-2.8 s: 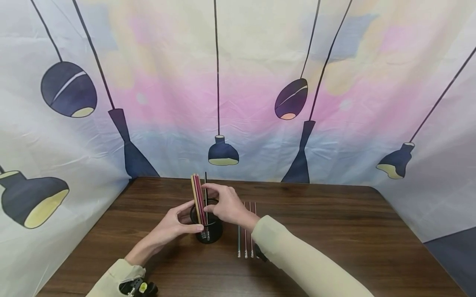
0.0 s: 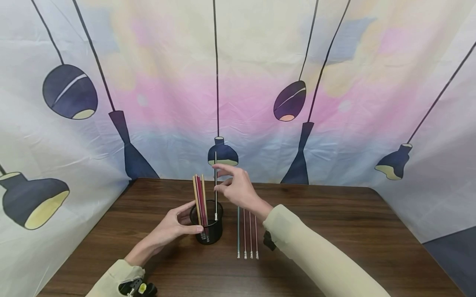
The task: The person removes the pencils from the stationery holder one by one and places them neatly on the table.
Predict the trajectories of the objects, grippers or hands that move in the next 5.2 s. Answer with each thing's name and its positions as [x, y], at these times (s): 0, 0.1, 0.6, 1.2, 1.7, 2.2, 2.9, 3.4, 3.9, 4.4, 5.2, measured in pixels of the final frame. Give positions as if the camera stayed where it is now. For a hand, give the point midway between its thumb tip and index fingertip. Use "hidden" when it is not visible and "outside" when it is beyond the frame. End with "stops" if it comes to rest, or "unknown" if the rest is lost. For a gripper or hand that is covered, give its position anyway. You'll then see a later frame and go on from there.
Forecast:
black pencil: [216, 186] [217, 184] [225, 180] [248, 191] [257, 201] [261, 211] [263, 223] [263, 228] stops
right hand: [207, 176] [207, 175] [215, 170] [239, 181] [249, 192] [253, 201] [253, 213] [254, 220] stops

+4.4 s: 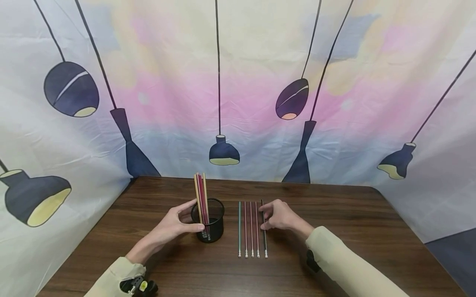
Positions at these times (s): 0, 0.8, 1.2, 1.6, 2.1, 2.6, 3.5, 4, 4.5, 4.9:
right hand: [255, 220] [255, 221] [254, 221] [254, 222] [254, 221] [254, 220] [239, 211] [227, 206] [213, 199] [207, 199]

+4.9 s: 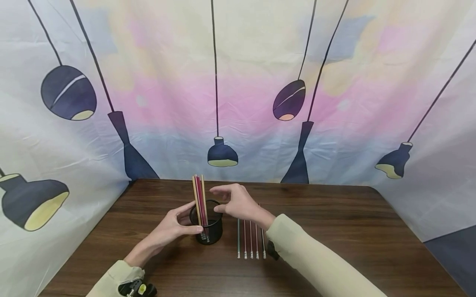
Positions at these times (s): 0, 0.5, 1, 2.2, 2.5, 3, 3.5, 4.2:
yellow pencil: [205, 205] [205, 205] [205, 204] [209, 201] [210, 198] [213, 194] [215, 190] [217, 184]
right hand: [205, 201] [199, 201] [196, 200] [199, 195] [199, 192] [202, 186] [205, 182] [208, 176]

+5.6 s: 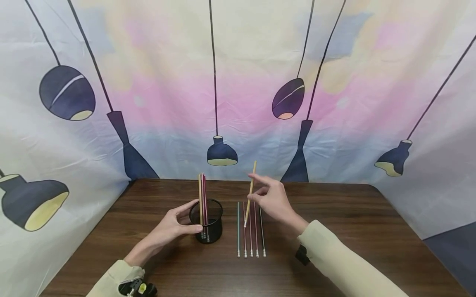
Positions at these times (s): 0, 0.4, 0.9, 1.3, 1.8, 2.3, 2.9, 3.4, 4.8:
yellow pencil: [250, 194] [260, 201] [268, 211] [270, 218] [269, 223] [269, 225] stops
right hand: [241, 186] [252, 193] [259, 202] [261, 209] [260, 215] [260, 217] [260, 220] stops

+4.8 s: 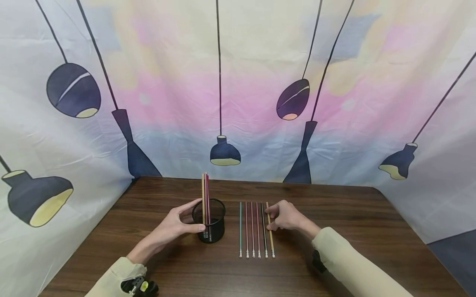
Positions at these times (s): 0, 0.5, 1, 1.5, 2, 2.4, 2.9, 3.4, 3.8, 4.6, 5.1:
yellow pencil: [271, 229] [267, 210] stops
right hand: [261, 221] [261, 213] [251, 208] [237, 203] [216, 199] [203, 199] [199, 200] [199, 201] [198, 200] [200, 196] [203, 191]

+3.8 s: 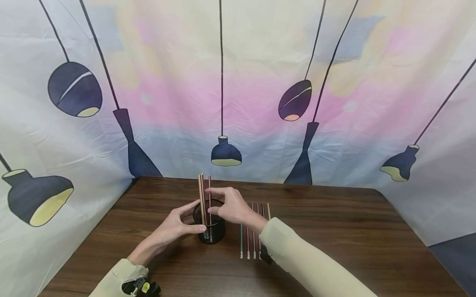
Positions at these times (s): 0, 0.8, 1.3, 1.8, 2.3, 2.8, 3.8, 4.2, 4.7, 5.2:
red pencil: [210, 206] [212, 205] [213, 203] [218, 199] [221, 195] [224, 188] [244, 184] [256, 191] [270, 201] [279, 215]
right hand: [199, 200] [201, 197] [204, 192] [208, 187] [211, 184] [215, 177] [236, 172] [249, 179] [262, 189] [270, 202]

